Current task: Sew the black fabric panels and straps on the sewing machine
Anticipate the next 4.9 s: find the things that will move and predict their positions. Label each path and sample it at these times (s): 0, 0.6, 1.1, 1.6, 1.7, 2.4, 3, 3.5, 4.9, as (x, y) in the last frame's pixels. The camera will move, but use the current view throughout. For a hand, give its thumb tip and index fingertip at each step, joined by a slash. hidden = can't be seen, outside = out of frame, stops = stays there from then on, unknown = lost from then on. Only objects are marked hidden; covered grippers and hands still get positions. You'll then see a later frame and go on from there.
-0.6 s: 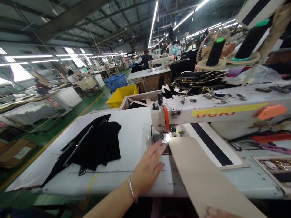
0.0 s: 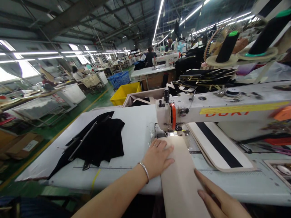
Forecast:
beige panel: (181, 179) (177, 174) (172, 171) (173, 177) (174, 178) (177, 177) (186, 178) (188, 181) (186, 175)
black fabric panel with zipper strip: (101, 140) (101, 140) (104, 137) (132, 173) (136, 174) (112, 167) (154, 178) (158, 178) (154, 165)
left hand: (175, 162)/(175, 147) (171, 153)/(172, 142) (112, 138)/(111, 136) (134, 142)/(137, 135) (144, 144)/(145, 137) (112, 115)/(115, 120) (165, 139)/(165, 139) (164, 137)/(165, 138) (170, 217)/(177, 201)
right hand: (201, 190)/(195, 170) (194, 180)/(189, 163) (174, 161)/(171, 149) (172, 154)/(169, 144) (173, 153)/(168, 143) (173, 151)/(169, 143) (172, 152)/(169, 141) (172, 153)/(169, 141) unknown

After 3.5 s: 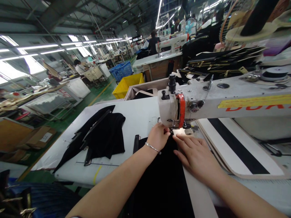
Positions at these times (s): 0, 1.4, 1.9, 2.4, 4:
beige panel: (196, 188) (193, 182) (193, 174) (187, 158) (180, 134)
black fabric panel with zipper strip: (160, 179) (156, 168) (157, 162) (156, 149) (150, 117)
left hand: (168, 134)/(169, 134) outside/(183, 210) (179, 185)/(185, 169) (176, 177)/(182, 164) (171, 141)/(174, 140)

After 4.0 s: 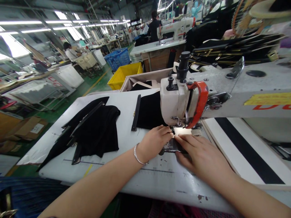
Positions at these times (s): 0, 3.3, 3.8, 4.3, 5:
beige panel with black stripe: (248, 150) (184, 187) (181, 178) (186, 196) (203, 206)
black fabric panel with zipper strip: (98, 130) (98, 130) (96, 130) (136, 164) (153, 181)
left hand: (171, 139)/(175, 138) (167, 149)/(171, 137) (93, 116)/(94, 106) (156, 135)/(154, 128) (165, 136)/(165, 135)

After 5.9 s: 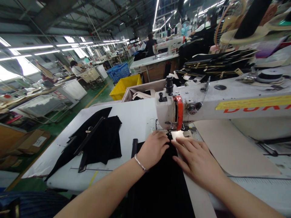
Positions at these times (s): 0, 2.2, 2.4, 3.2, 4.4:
beige panel with black stripe: (198, 194) (187, 166) (185, 159) (182, 144) (179, 134)
black fabric panel with zipper strip: (159, 182) (154, 160) (152, 151) (151, 130) (149, 116)
left hand: (168, 144)/(170, 140) (172, 166)/(178, 153) (175, 185)/(181, 174) (172, 164)/(176, 162) (166, 138)/(171, 137)

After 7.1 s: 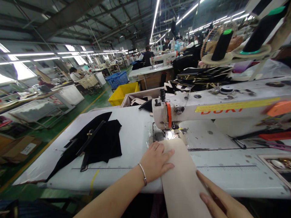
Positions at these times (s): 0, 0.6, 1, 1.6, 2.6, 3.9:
beige panel: (183, 179) (175, 175) (172, 167) (173, 170) (176, 175) (191, 188)
black fabric panel with zipper strip: (102, 141) (102, 141) (102, 141) (101, 140) (138, 171) (156, 180)
left hand: (173, 166)/(174, 151) (167, 150)/(169, 141) (133, 136)/(136, 131) (118, 138)/(115, 129) (146, 129)/(149, 129) (162, 136)/(162, 137)
right hand: (202, 192)/(196, 171) (189, 172)/(186, 158) (183, 167)/(179, 158) (172, 155)/(169, 143) (171, 150)/(167, 143) (169, 153)/(166, 140)

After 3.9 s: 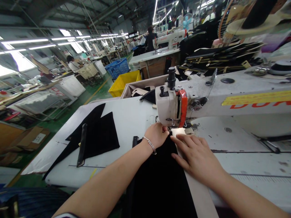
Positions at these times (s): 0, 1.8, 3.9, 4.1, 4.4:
beige panel: (200, 194) (183, 152) stops
black fabric panel with zipper strip: (159, 182) (154, 159) stops
left hand: (166, 132)/(166, 134) (163, 119)/(166, 116) (155, 105)/(151, 98) (159, 98)/(159, 89) unknown
right hand: (175, 154)/(172, 138) outside unknown

